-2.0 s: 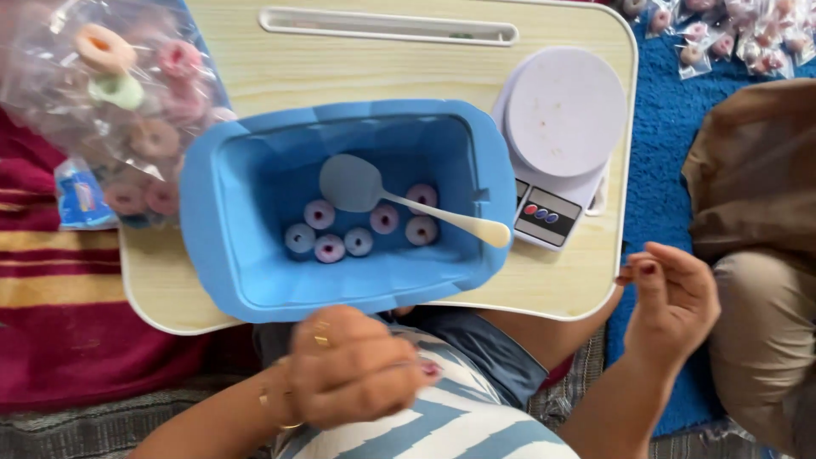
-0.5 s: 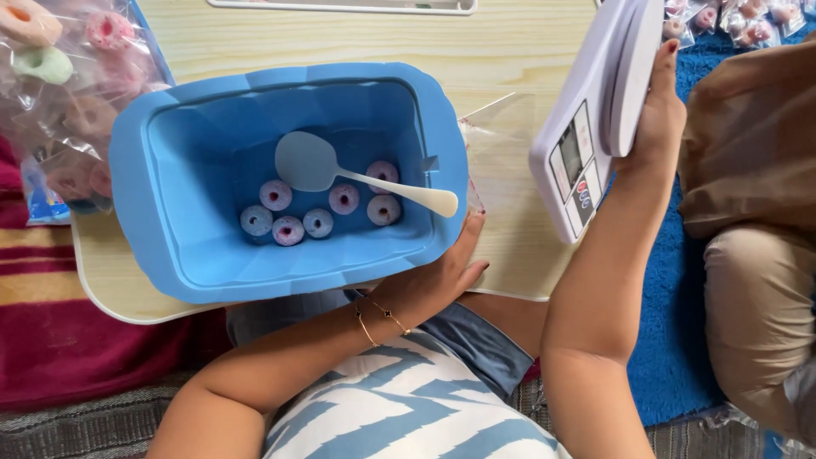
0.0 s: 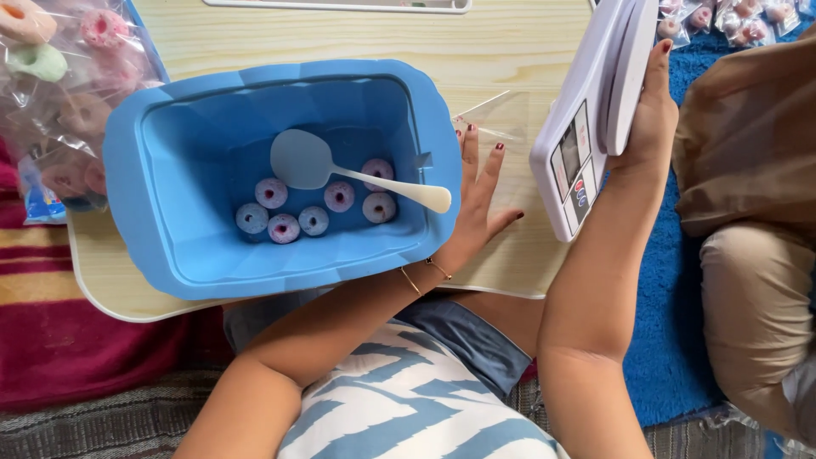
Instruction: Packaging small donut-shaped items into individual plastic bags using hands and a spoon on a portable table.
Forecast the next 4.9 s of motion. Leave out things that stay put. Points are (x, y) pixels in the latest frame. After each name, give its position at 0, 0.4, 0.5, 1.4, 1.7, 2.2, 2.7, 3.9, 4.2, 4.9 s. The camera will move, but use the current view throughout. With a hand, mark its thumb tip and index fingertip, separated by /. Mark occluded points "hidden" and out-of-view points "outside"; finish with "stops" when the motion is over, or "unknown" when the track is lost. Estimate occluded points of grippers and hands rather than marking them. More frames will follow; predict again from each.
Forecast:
white digital kitchen scale: (595, 112) (595, 113) (595, 114) (540, 115) (533, 140) (533, 140) (533, 140) (533, 140) (533, 122) (533, 128)
small clear plastic bag: (493, 134) (506, 135) (508, 144) (484, 228) (476, 231) (490, 248) (475, 237) (471, 243) (476, 247) (479, 259)
left hand: (525, 210)/(499, 143) (526, 214)/(495, 145) (522, 224)/(495, 155) (468, 259)/(483, 250) (457, 266)/(468, 248) (469, 264)/(481, 254) (458, 260)/(472, 242) (462, 312)/(466, 250) (457, 308)/(480, 251) (463, 299)/(465, 239)
right hand: (667, 51)/(631, 47) (672, 53)/(631, 50) (672, 53)/(631, 51) (626, 43)/(616, 51) (711, 119)/(700, 100) (713, 424)/(708, 424) (666, 351)/(660, 351) (526, 251)/(523, 225) (570, 75)/(630, 65) (586, 74)/(607, 72)

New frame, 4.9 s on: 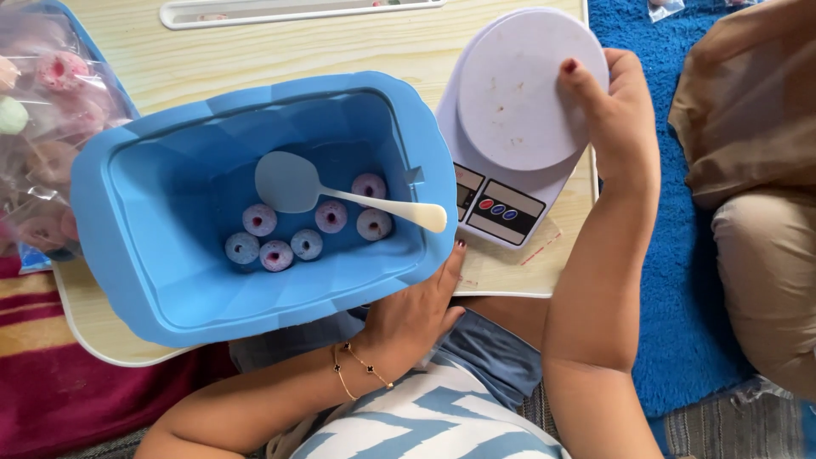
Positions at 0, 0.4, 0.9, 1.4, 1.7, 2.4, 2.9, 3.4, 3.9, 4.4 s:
white digital kitchen scale: (516, 125) (533, 122) (506, 120) stops
small clear plastic bag: (474, 265) (468, 260) (464, 262) (310, 250) (280, 238) (291, 217) (298, 232) (263, 248) (280, 221) (233, 254)
left hand: (462, 306)/(458, 244) (464, 294)/(458, 235) (456, 353)/(471, 281) (313, 257)/(250, 185) (248, 287)/(226, 207) (265, 253)/(252, 227) (270, 281)/(237, 213) (246, 271)/(227, 256) (258, 256)/(228, 216) (193, 277)/(182, 266)
right hand: (566, 64)/(587, 59) (623, 50)/(608, 47) (622, 42)/(628, 38) (325, 278)/(319, 165) (333, 222)/(329, 195) (328, 240)/(315, 227) (358, 232)/(343, 229) (335, 258)/(319, 270) (309, 261)/(298, 239) (389, 216)/(396, 191)

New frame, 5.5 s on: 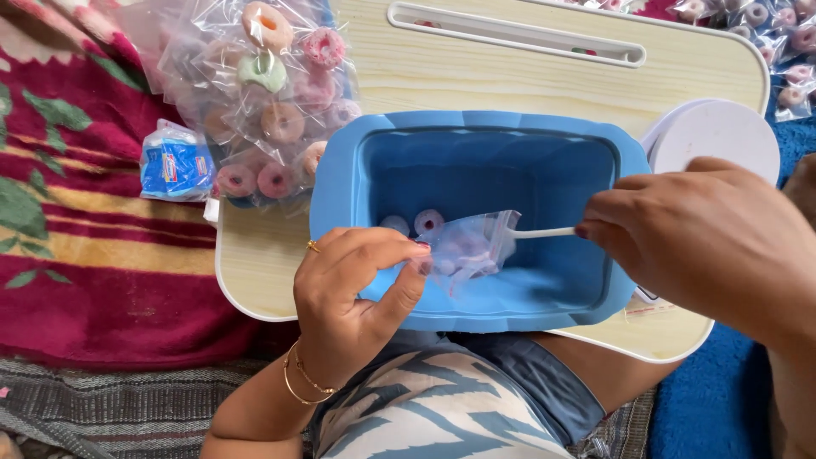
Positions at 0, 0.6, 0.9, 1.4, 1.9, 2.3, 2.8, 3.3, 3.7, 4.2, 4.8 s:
white plastic spoon: (535, 233) (582, 214) (595, 212) (622, 208) (657, 202) (529, 274) stops
small clear plastic bag: (469, 247) (455, 228) (493, 192) (537, 225) (469, 188) (493, 206) (546, 263) (545, 271) (546, 289) (550, 281) (553, 267)
pink mini donut: hidden (494, 201) (491, 203) (484, 208) (473, 217) (489, 240) (556, 285) (541, 314) (533, 320) (537, 326) (547, 318)
left hand: (426, 264)/(420, 256) (414, 254)/(408, 241) (453, 234)/(457, 219) (493, 267)/(495, 239) (425, 248)/(432, 213) (440, 265)/(450, 237) (503, 294)/(510, 264) (537, 328)/(540, 304) (531, 335)/(535, 316) (532, 332)/(537, 310) (543, 330)/(546, 302)
right hand: (599, 245)/(607, 229) (674, 222)/(675, 223) unknown

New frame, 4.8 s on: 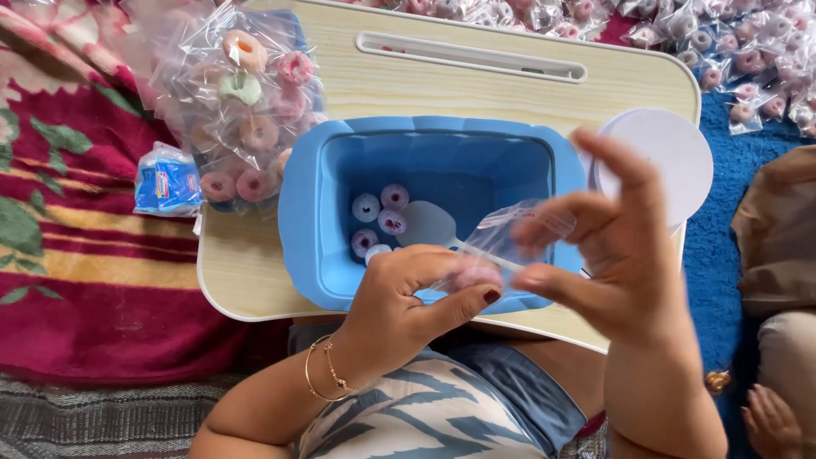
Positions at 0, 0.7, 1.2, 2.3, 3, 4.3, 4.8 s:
small clear plastic bag: (500, 247) (497, 243) (493, 249) (476, 266) (474, 253) (461, 240) (482, 256)
pink mini donut: (476, 275) (485, 273) (479, 265) hidden (458, 267) (451, 260) (471, 276)
left hand: (491, 303)/(496, 281) (491, 311)/(473, 216) (455, 257)/(462, 239) (468, 285)/(476, 254) (421, 259)/(439, 243) (414, 249)/(431, 230) (432, 267)/(452, 247)
right hand: (533, 262)/(602, 138) (531, 252)/(532, 241) (547, 234)/(545, 221) (471, 267)/(482, 251) (599, 218)/(601, 214) unknown

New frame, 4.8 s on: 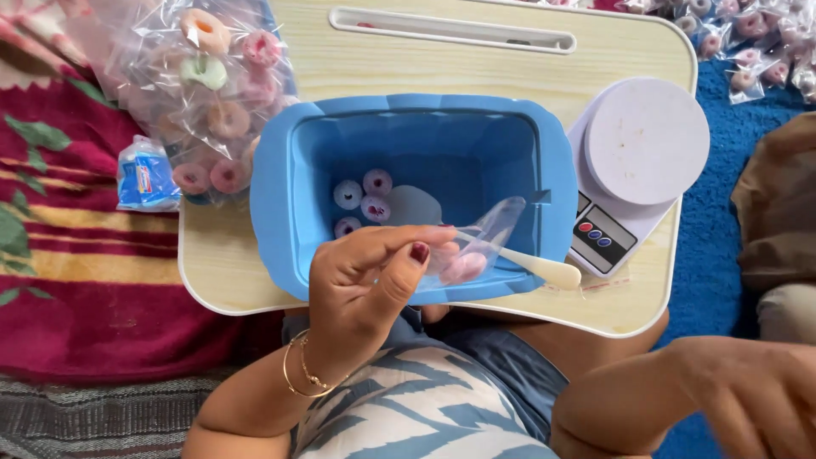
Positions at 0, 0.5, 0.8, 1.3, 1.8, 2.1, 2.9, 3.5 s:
small clear plastic bag: (474, 245) (495, 259) (509, 270) (501, 254) (500, 283) (503, 285) (494, 287) (505, 280)
pink mini donut: (463, 266) (481, 278) (500, 289) (507, 286) (503, 296) (506, 299) (496, 301) (500, 280)
left hand: (421, 257)/(443, 236) (444, 265)/(465, 246) (468, 274)/(490, 254) (484, 275)/(502, 229) (464, 254)/(507, 243) (462, 260)/(507, 242) (457, 255)/(500, 248) (500, 310)/(510, 251)
right hand: (778, 424)/(790, 415) (811, 380)/(807, 313) (582, 284)/(603, 239) (547, 262)/(555, 232) (558, 281)/(561, 271) (565, 292)/(567, 282) (536, 304)/(543, 287) (509, 306)/(556, 226)

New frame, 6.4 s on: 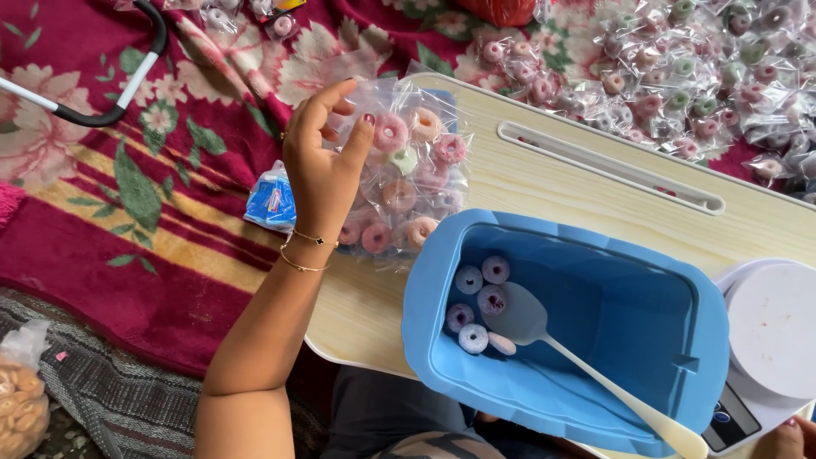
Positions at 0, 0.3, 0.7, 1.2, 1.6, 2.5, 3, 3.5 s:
small clear plastic bag: (380, 117) (382, 118) (368, 125) (368, 125) (368, 125) (344, 314) (319, 227) (381, 122)
pink mini donut: (389, 131) (390, 134) (377, 142) (377, 142) (377, 142) (350, 311) (319, 231) (385, 133)
left hand: (369, 125)/(356, 86) (370, 126)/(357, 91) (385, 189)/(378, 160) outside outside (365, 346)/(348, 306) (308, 247)/(305, 207) (381, 178)/(352, 103)

